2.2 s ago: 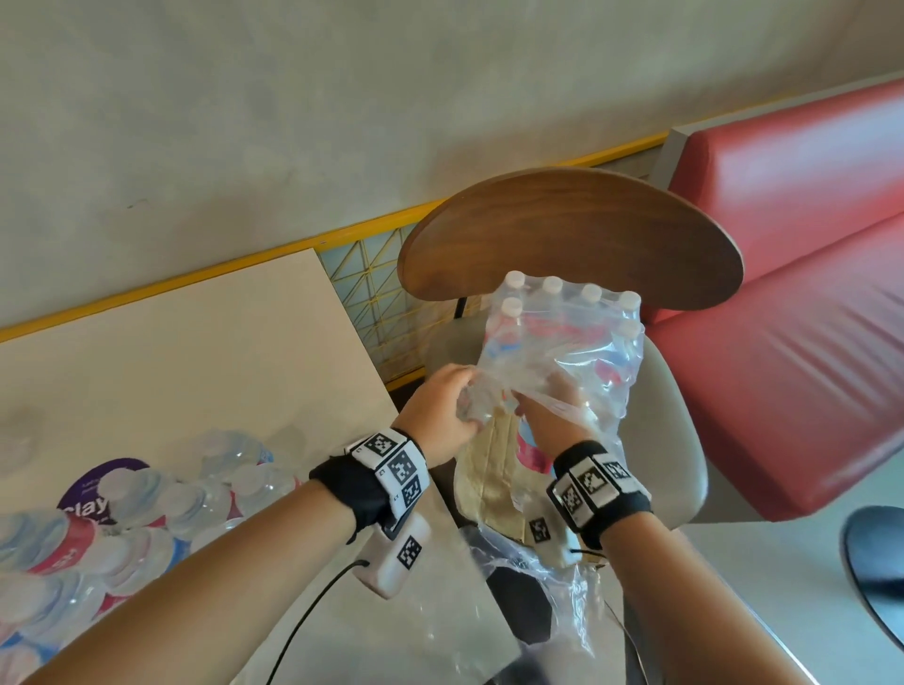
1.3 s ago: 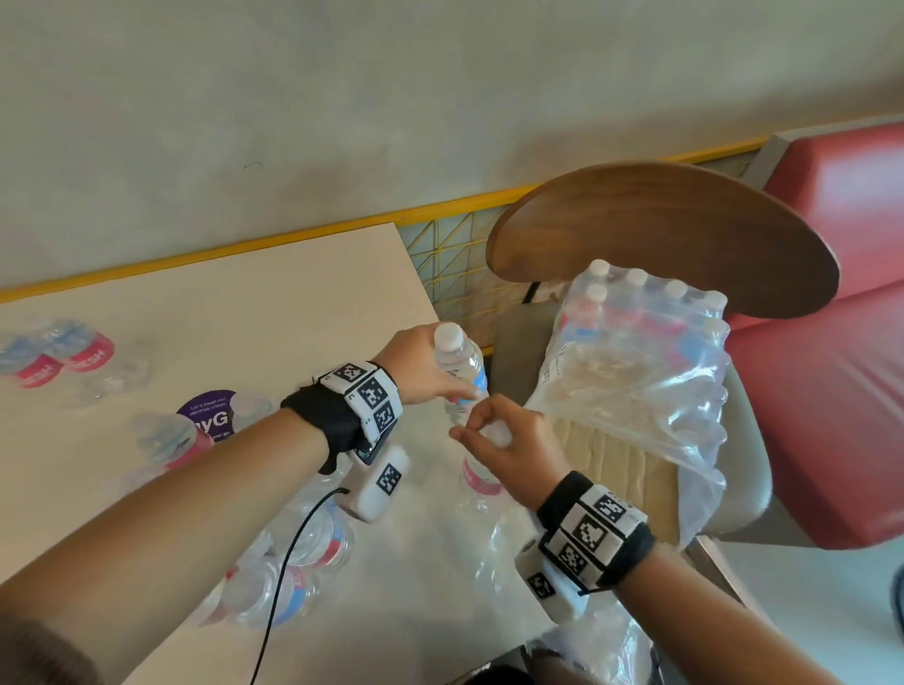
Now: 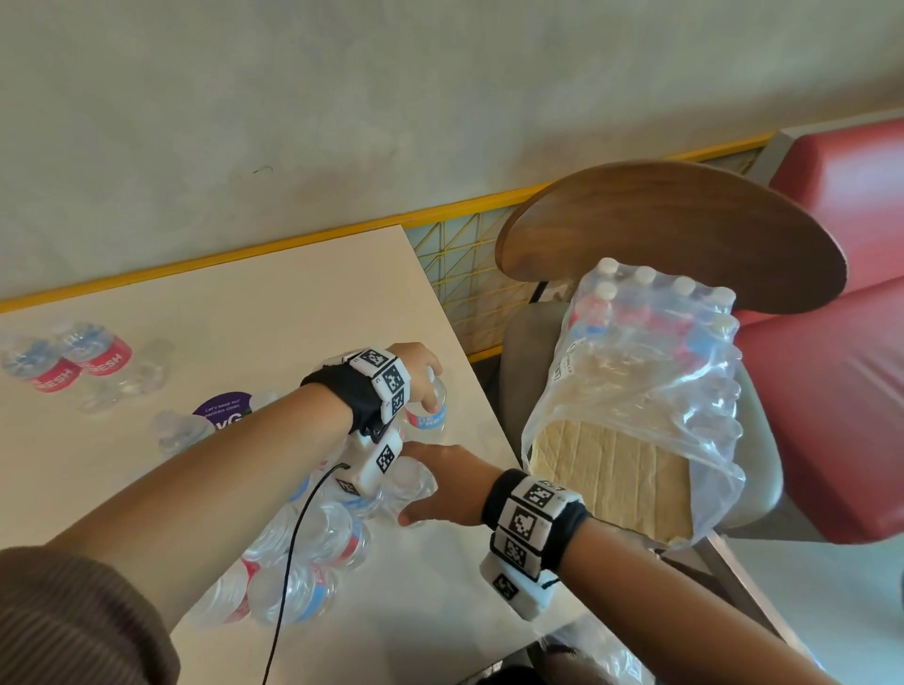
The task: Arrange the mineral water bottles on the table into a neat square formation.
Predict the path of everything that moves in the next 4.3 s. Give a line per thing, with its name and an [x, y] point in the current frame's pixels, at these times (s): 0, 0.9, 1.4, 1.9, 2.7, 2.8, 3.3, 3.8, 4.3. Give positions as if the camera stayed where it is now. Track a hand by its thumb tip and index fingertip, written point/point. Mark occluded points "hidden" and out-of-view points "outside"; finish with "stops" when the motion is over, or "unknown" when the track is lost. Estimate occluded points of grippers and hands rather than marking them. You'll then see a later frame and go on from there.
clear plastic pack wrap: [643, 381] [677, 339] [686, 324] [689, 338] [669, 336] [671, 333] [676, 315] [661, 326] [659, 354]
small clear water bottle: [718, 345] [718, 345] [701, 328] [621, 402] [575, 412] [574, 403] [559, 366] [546, 385] [480, 361]
small clear water bottle: [595, 312] [595, 312] [595, 312] [595, 312] [595, 312] [595, 312] [600, 317] [617, 377] [555, 445]
left hand: [438, 408]/[436, 365] [579, 357]/[596, 354] [591, 353]/[607, 355] [591, 368]/[605, 396] [584, 433]/[566, 411] [586, 420]/[567, 398] [569, 374]/[556, 350] [546, 390]/[544, 355] [474, 349]/[479, 323]
right hand: [398, 515]/[389, 452] [643, 431]/[639, 400] [662, 411]/[663, 395] [603, 411]/[610, 403] [594, 380]/[591, 380] [579, 374]/[576, 361] [599, 370]/[615, 346] [575, 377]/[587, 377] [546, 464]/[542, 411]

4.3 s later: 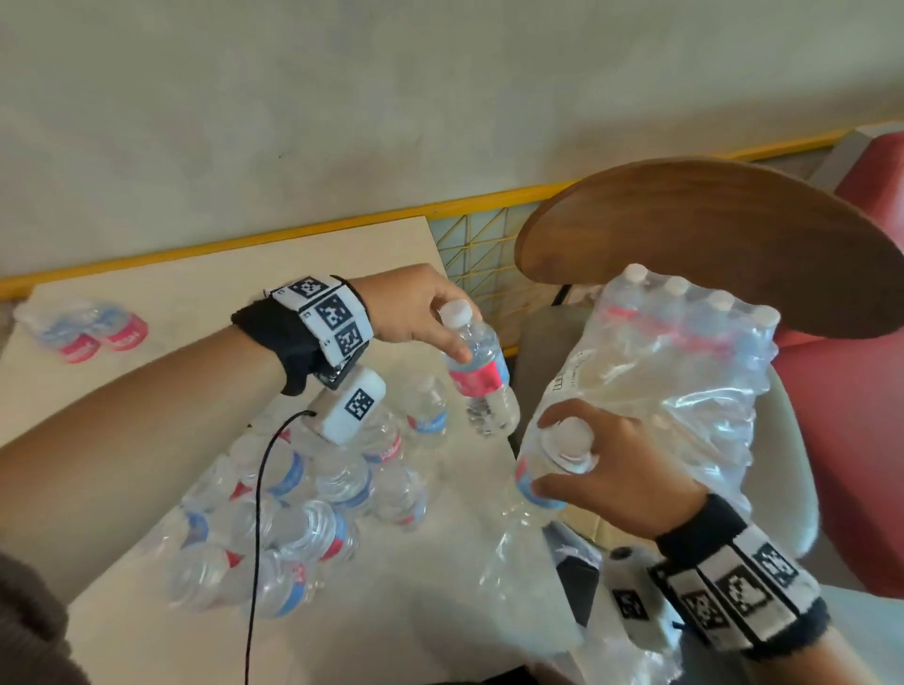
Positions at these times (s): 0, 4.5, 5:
clear plastic pack wrap: [675, 381] [718, 271] [726, 315]
small clear water bottle: [479, 370] [375, 356] [375, 356]
small clear water bottle: [551, 469] hidden [421, 395]
small clear water bottle: [626, 294] [600, 324] [599, 345]
left hand: [471, 358]/[481, 329] [630, 340]/[616, 313] [622, 365]/[611, 333]

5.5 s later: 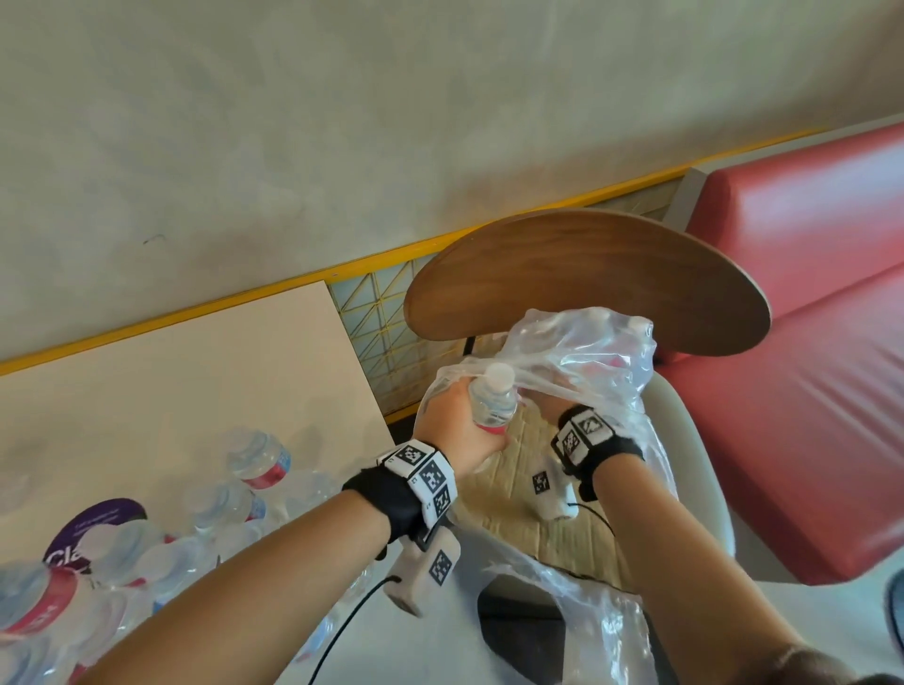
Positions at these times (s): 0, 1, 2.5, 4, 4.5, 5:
clear plastic pack wrap: [582, 360] [507, 500] [519, 491] [596, 376] [587, 386] [584, 390]
small clear water bottle: [493, 401] [361, 617] [318, 671] hidden hidden hidden
small clear water bottle: [544, 395] outside outside hidden hidden hidden
small clear water bottle: [598, 348] [598, 348] [598, 348] hidden hidden [512, 475]
left hand: [508, 429]/[497, 403] outside/[366, 621] [400, 576]/[376, 579] [524, 386]/[545, 400] [513, 399]/[536, 414] [520, 392]/[481, 406]
right hand: [520, 401]/[520, 382] outside/[367, 672] [423, 682]/[433, 654] unknown

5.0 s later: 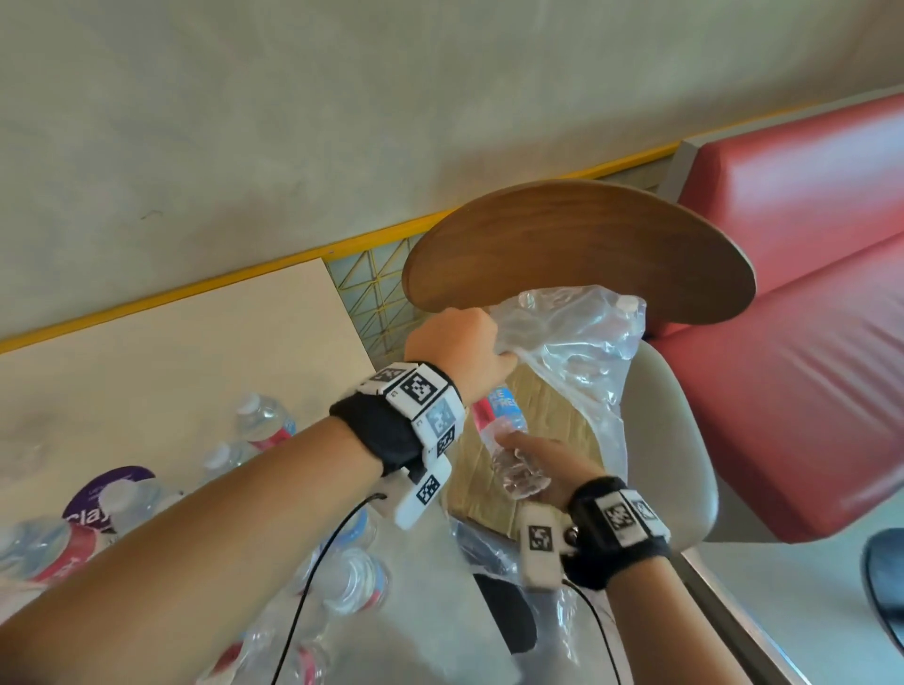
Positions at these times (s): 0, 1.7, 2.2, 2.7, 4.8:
clear plastic pack wrap: [576, 346] hidden hidden [581, 359] [545, 344]
small clear water bottle: [508, 441] [482, 403] [468, 406] [471, 411] [314, 422]
small clear water bottle: [623, 323] hidden hidden [522, 433] [380, 457]
left hand: [516, 348]/[479, 361] [514, 386]/[494, 362] [500, 392]/[481, 370] [506, 390]/[486, 368] [354, 378]/[340, 385]

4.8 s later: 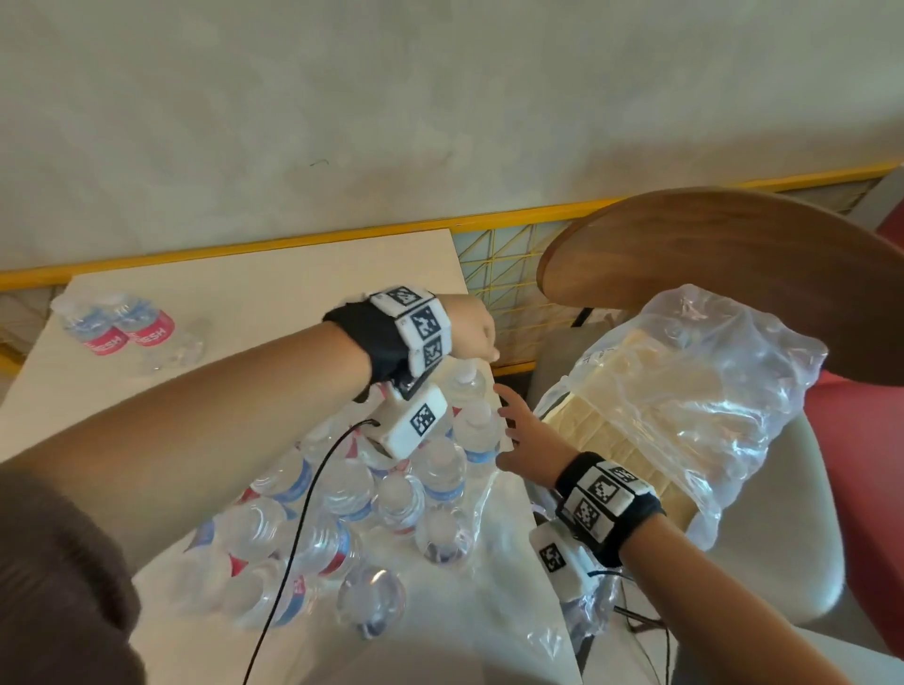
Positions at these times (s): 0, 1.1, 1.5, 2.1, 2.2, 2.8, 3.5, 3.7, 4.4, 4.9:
small clear water bottle: hidden [151, 481] [161, 472] [130, 464] [99, 461] [45, 410] [62, 404] [58, 400] [57, 384] [133, 363]
small clear water bottle: hidden [166, 440] [185, 425] [187, 434] [178, 433] [124, 392] [123, 391] [115, 386] [113, 380] [193, 354]
left hand: [492, 350]/[476, 353] [144, 485]/[166, 442] [157, 470]/[173, 440] [125, 457]/[138, 435] [96, 448]/[109, 425] [21, 409]/[51, 368] [60, 386]/[52, 359] [52, 392]/[66, 362] [57, 364]/[53, 352] [136, 351]/[138, 333]
right hand: [493, 463]/[494, 384] [176, 441]/[195, 413] [191, 411]/[178, 376] [181, 409]/[194, 391] [168, 407]/[185, 387] [109, 372]/[128, 349] [107, 371]/[125, 346] [101, 367]/[112, 345] [96, 362]/[116, 339] [186, 328]/[202, 315]

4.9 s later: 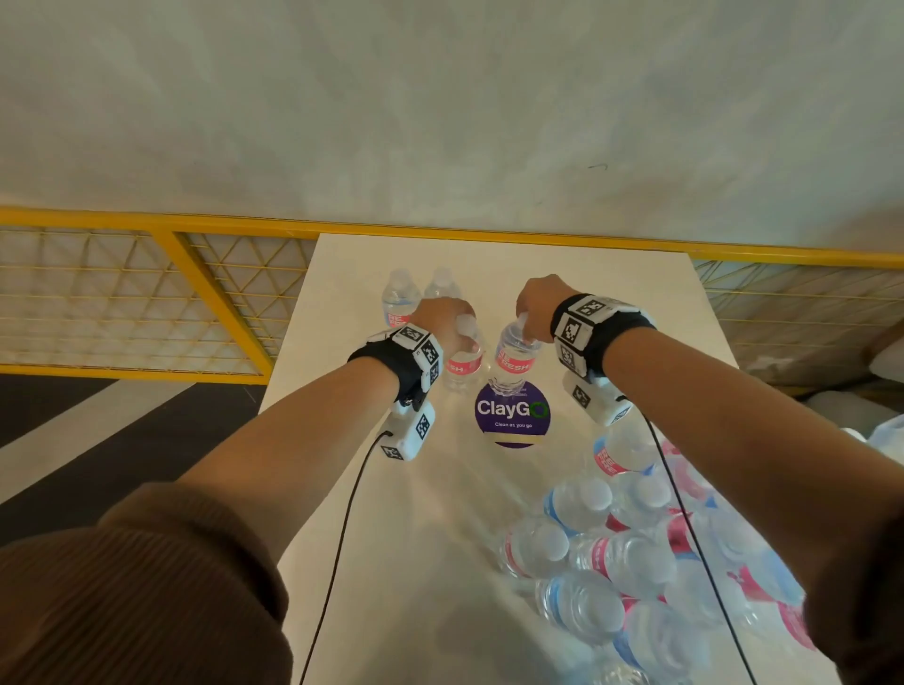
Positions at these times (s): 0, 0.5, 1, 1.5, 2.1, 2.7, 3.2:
small clear water bottle: [463, 353] [484, 330] [486, 322] [483, 321] [484, 319] [485, 315] [491, 318]
small clear water bottle: [514, 354] [526, 329] [524, 325] [521, 325] [520, 319] stops
left hand: [480, 344]/[467, 323] [483, 310]/[485, 309] [494, 300]/[480, 291] [493, 300]/[485, 278] [495, 300]/[483, 279] [491, 294]/[477, 288] [518, 295]/[508, 268]
right hand: [519, 329]/[524, 316] [533, 307]/[530, 296] [536, 296]/[529, 278] [531, 302]/[524, 293] [533, 294]/[526, 287] [533, 295]/[526, 286] [549, 305]/[537, 272]

